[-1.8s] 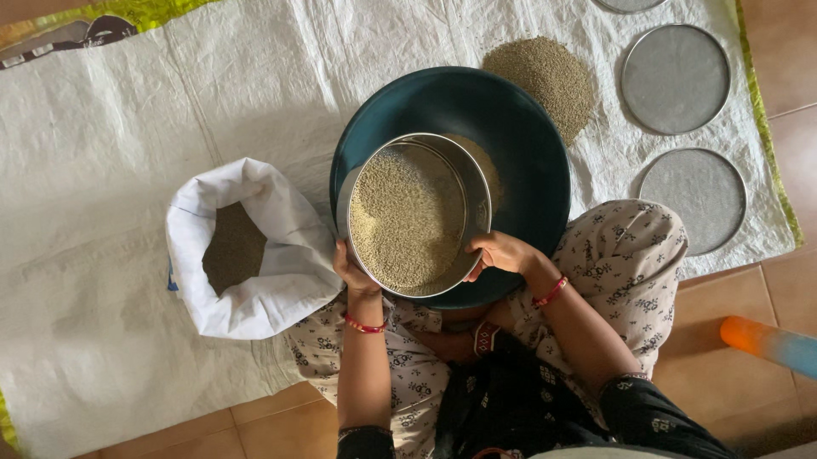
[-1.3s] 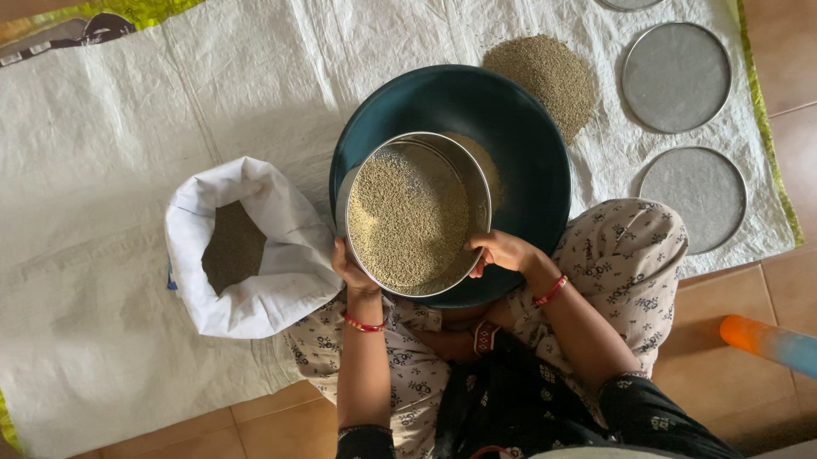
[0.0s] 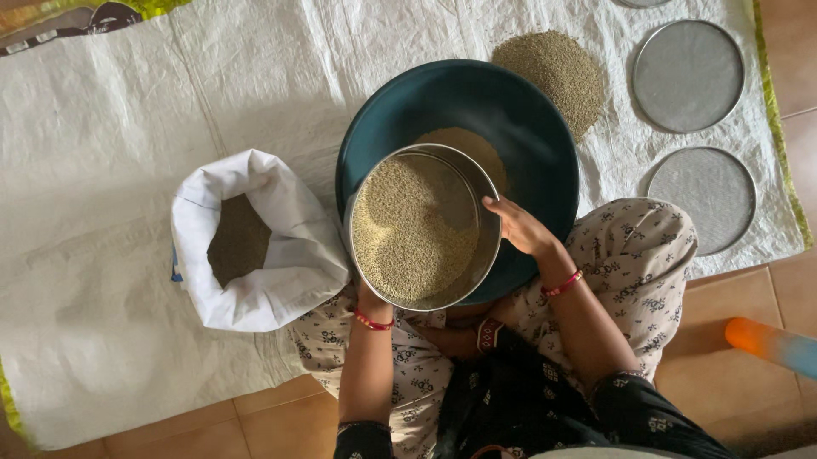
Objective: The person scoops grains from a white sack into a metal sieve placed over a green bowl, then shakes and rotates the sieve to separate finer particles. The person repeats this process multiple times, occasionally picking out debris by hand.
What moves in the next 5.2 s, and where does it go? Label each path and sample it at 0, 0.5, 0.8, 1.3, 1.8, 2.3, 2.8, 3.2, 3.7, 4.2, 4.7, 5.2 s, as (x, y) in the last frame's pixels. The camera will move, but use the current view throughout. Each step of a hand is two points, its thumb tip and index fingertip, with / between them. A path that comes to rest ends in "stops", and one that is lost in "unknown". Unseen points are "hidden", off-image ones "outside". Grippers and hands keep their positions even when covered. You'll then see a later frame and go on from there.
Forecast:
round metal sieve: (423, 227) (411, 223) (407, 227) (405, 229) (404, 230) (416, 234) (416, 237) (415, 236) (413, 235) (412, 232) (431, 186) (433, 196)
right hand: (488, 199)/(472, 198) (471, 226)/(459, 199) (470, 238)/(449, 232) (467, 242)/(451, 243) (464, 236)/(446, 230) (468, 217)/(455, 228) (468, 218)/(457, 226) (469, 217)/(454, 226) (470, 222)/(457, 231) (469, 223)/(461, 238) (475, 229)/(461, 219) (476, 236)/(464, 224)

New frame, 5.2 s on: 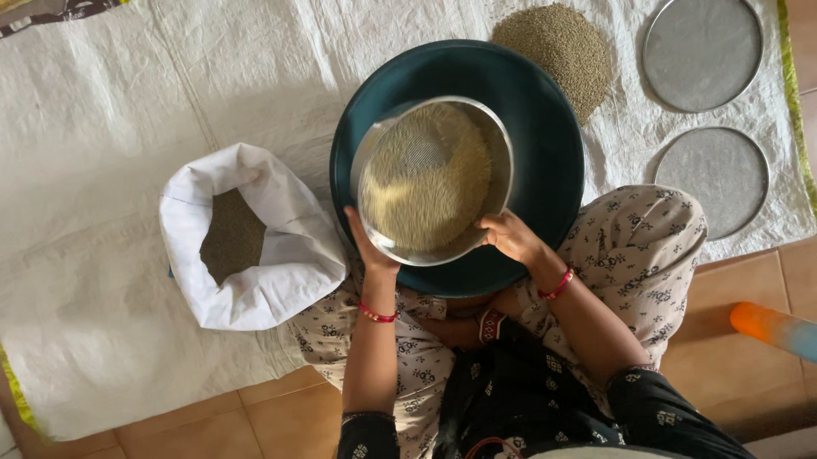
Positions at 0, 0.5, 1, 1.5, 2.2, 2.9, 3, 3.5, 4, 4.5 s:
round metal sieve: (433, 181) (440, 160) (428, 171) (435, 149) (430, 150) (466, 137) (447, 137) (445, 142) (443, 149) (416, 153)
left hand: (345, 214)/(383, 187) (339, 209)/(376, 178) (344, 205)/(365, 177) (349, 166)/(371, 154) (345, 162)/(372, 137) (367, 194)/(383, 152) (353, 190)/(365, 151) (353, 185)/(363, 152) (353, 188)/(362, 155) (330, 177)/(344, 146)
right hand: (478, 222)/(466, 209) (479, 212)/(463, 206) (483, 210)/(488, 170) (518, 138)/(516, 104) (532, 145)/(515, 112) (540, 110)/(517, 122) (527, 124)/(511, 115) (504, 165)/(511, 118) (538, 127)/(506, 114) (528, 136)/(485, 121)

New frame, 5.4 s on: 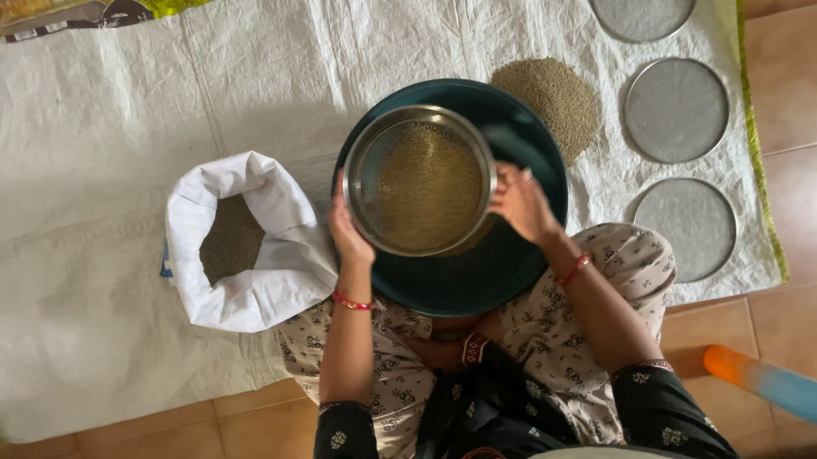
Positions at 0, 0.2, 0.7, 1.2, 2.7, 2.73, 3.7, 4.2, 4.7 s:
round metal sieve: (419, 181) (479, 173) (443, 181) (419, 187) (470, 176) (462, 177) (399, 206) (402, 162) (460, 154)
left hand: (341, 195)/(348, 171) (374, 206)/(394, 180) (347, 201)/(362, 179) (343, 195)/(355, 169) (364, 212)/(384, 184) (354, 208)/(376, 184) (314, 216)/(330, 194) (320, 181)/(321, 168) (360, 193)/(369, 155)
right hand: (528, 169)/(484, 168) (569, 151)/(515, 144) (540, 166)/(513, 164) (526, 182)/(486, 173) (558, 157)/(508, 149) (549, 161)/(507, 152) (498, 195)/(465, 181) (505, 151)/(476, 132) (579, 132)/(519, 99)

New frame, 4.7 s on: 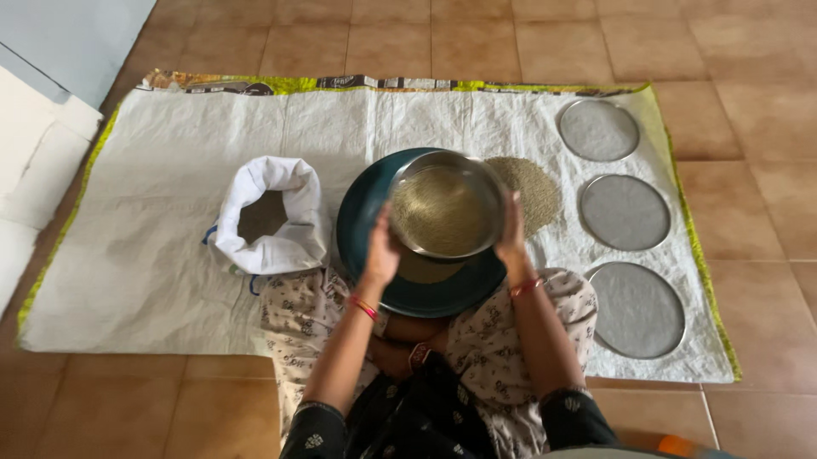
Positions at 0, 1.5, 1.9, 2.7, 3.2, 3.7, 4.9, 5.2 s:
round metal sieve: (447, 205) (432, 211) (433, 210) (430, 213) (427, 213) (423, 211) (421, 227) (423, 226)
left hand: (373, 216)/(388, 202) (397, 222)/(385, 185) (396, 227)/(385, 185) (386, 230)/(379, 186) (383, 231)/(374, 188) (365, 211)/(362, 191) (356, 206)/(395, 211) (356, 206)/(397, 210)
right hand: (521, 193)/(492, 180) (489, 203)/(463, 197) (487, 203)/(464, 198) (484, 202)/(458, 204) (482, 202)/(462, 205) (475, 211)/(470, 207) stops

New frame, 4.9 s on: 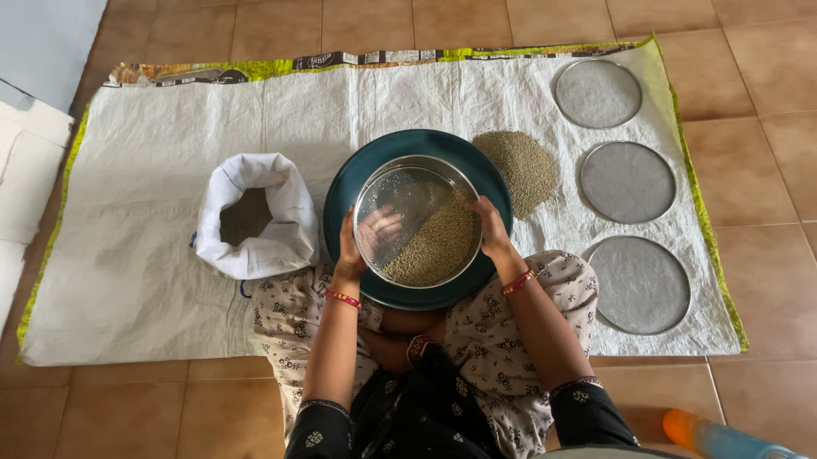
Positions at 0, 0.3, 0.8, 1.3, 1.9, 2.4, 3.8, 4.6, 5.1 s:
round metal sieve: (417, 222) (419, 221) (419, 220) (428, 217) (435, 215) (435, 215) (433, 209) (429, 214) (427, 215)
left hand: (346, 208)/(389, 208) (345, 208)/(390, 207) (346, 204)/(390, 200) (346, 191)/(383, 187) (353, 194)/(381, 194) (353, 192)/(384, 193) (423, 230)/(421, 199) (431, 230)/(416, 195) (427, 229)/(399, 193)
right hand: (471, 203)/(468, 203) (470, 202)/(467, 202) (472, 200)/(465, 197) (492, 187)/(479, 185) (502, 182)/(492, 177) (502, 184)/(491, 182) (495, 203)/(494, 195) (487, 204)/(487, 194) (485, 206)/(484, 196)

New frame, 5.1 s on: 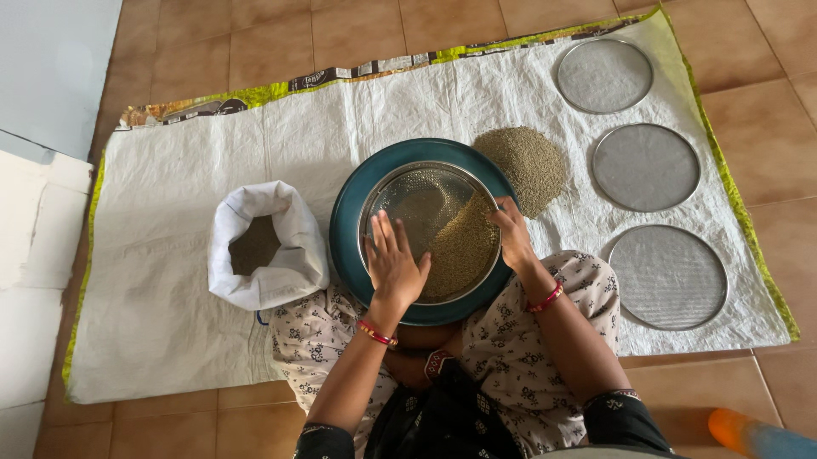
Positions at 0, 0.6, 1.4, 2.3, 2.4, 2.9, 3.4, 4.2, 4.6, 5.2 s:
round metal sieve: (430, 233) (425, 236) (420, 242) (418, 249) (416, 248) (419, 249) (420, 248) (428, 248) (431, 227) (428, 232)
left hand: (430, 250)/(398, 216) (478, 271)/(469, 224) (461, 246)/(432, 209) (477, 259)/(464, 224) (476, 258)/(463, 216) (478, 265)/(472, 231) (468, 242)/(454, 206) (399, 192)/(400, 192) (440, 210)/(413, 176) (456, 219)/(436, 191)
right hand: (489, 218)/(488, 207) (484, 219)/(483, 208) (476, 223)/(476, 212) (470, 224)/(471, 213) (469, 225)/(471, 213) (470, 222)/(471, 213) (472, 224)/(472, 212) (476, 223)/(472, 204) (487, 227)/(484, 202) (483, 229)/(481, 199)

